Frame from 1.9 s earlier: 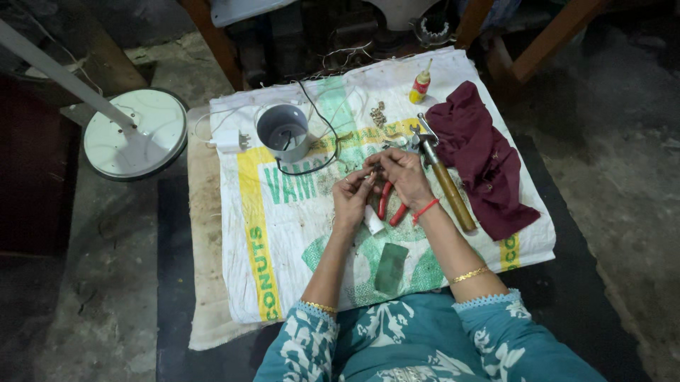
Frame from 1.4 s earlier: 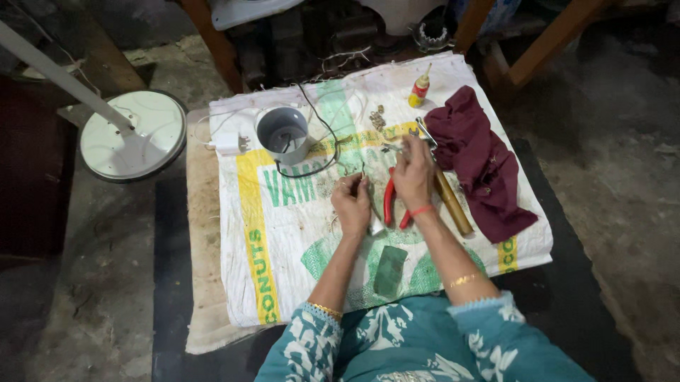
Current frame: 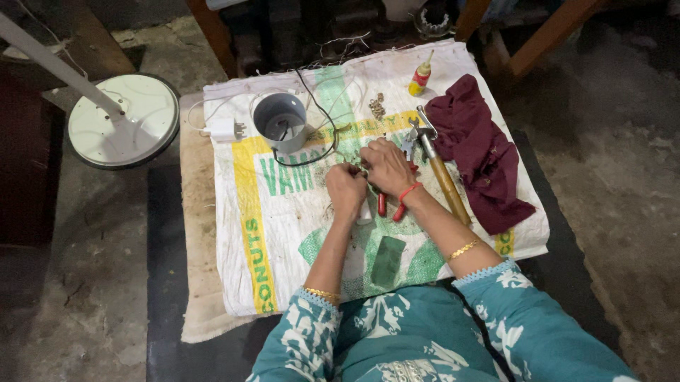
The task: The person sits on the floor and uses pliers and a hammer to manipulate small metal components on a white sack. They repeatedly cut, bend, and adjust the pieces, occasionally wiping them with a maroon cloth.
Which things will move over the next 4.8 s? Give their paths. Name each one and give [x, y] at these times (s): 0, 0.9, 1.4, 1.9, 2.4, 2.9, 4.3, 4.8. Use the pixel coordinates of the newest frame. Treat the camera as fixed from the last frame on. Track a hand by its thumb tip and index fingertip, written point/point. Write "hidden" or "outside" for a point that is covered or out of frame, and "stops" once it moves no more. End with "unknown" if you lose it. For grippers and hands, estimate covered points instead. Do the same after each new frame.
small white cylindrical component: [364, 213] [374, 225] [365, 211] [365, 209] [359, 210] [368, 211] [363, 209] [362, 210]
left hand: [358, 173]/[357, 172] [366, 184]/[365, 185] [359, 171]/[355, 171] [358, 169]/[355, 170] [359, 177]/[356, 177] [357, 172]/[354, 173] stops
right hand: [370, 166]/[369, 161] [367, 153]/[371, 152] [363, 158]/[368, 157] [368, 153]/[371, 154] [367, 156]/[373, 148] [368, 153]/[370, 151] [363, 160]/[370, 154] [360, 164]/[369, 154]

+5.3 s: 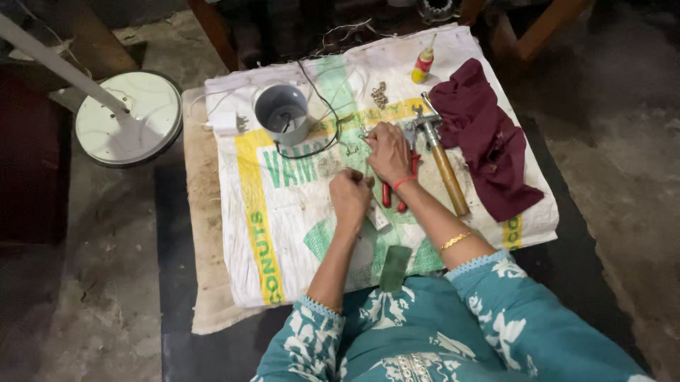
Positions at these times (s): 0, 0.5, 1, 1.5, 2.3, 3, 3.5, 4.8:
small white cylindrical component: [377, 216] [365, 204] [365, 206] [362, 204] [358, 205] [363, 205] [368, 204] [373, 204]
thin wire: [368, 162] [360, 156] [358, 158] [358, 157] [354, 156] [365, 159] [365, 157] [364, 163]
red-handled pliers: [402, 178] [402, 178] [402, 178] [402, 178] [402, 178] [410, 183] [417, 189] [417, 189]
left hand: [365, 180]/[363, 181] [359, 165]/[356, 165] [357, 164]/[353, 164] [361, 163]/[351, 168] [352, 165]/[350, 168] [356, 164]/[355, 164] [361, 164]/[356, 165] [361, 170]/[358, 172]
right hand: [372, 142]/[377, 139] [371, 146]/[372, 146] [365, 151]/[370, 151] [368, 147]/[371, 147] [367, 144]/[374, 140] [378, 151]/[381, 149] [375, 154]/[377, 155] [372, 156]/[378, 147]

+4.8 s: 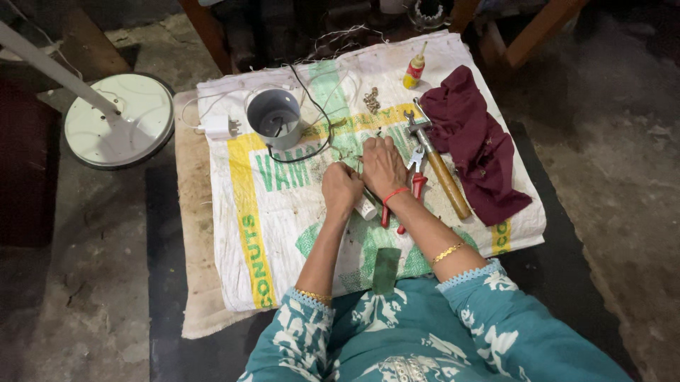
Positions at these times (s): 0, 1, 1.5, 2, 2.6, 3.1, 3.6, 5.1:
small white cylindrical component: [365, 208] [363, 212] [366, 208] [363, 211] [369, 212] [366, 213] [367, 207] [388, 171]
thin wire: [357, 167] [368, 166] [362, 164] [356, 169] [361, 165] [354, 171] [354, 169] [409, 126]
left hand: [354, 174]/[351, 176] [355, 172]/[356, 174] [359, 170]/[354, 172] [360, 174]/[351, 177] [358, 176]/[352, 179] [354, 175]/[350, 176] [354, 177]/[344, 178] [397, 130]/[391, 140]
right hand: [365, 160]/[371, 151] [377, 150]/[383, 149] [365, 161]/[369, 163] [365, 158]/[369, 156] [372, 156]/[377, 156] [361, 164]/[365, 165] [366, 165]/[367, 161] [433, 124]/[436, 124]

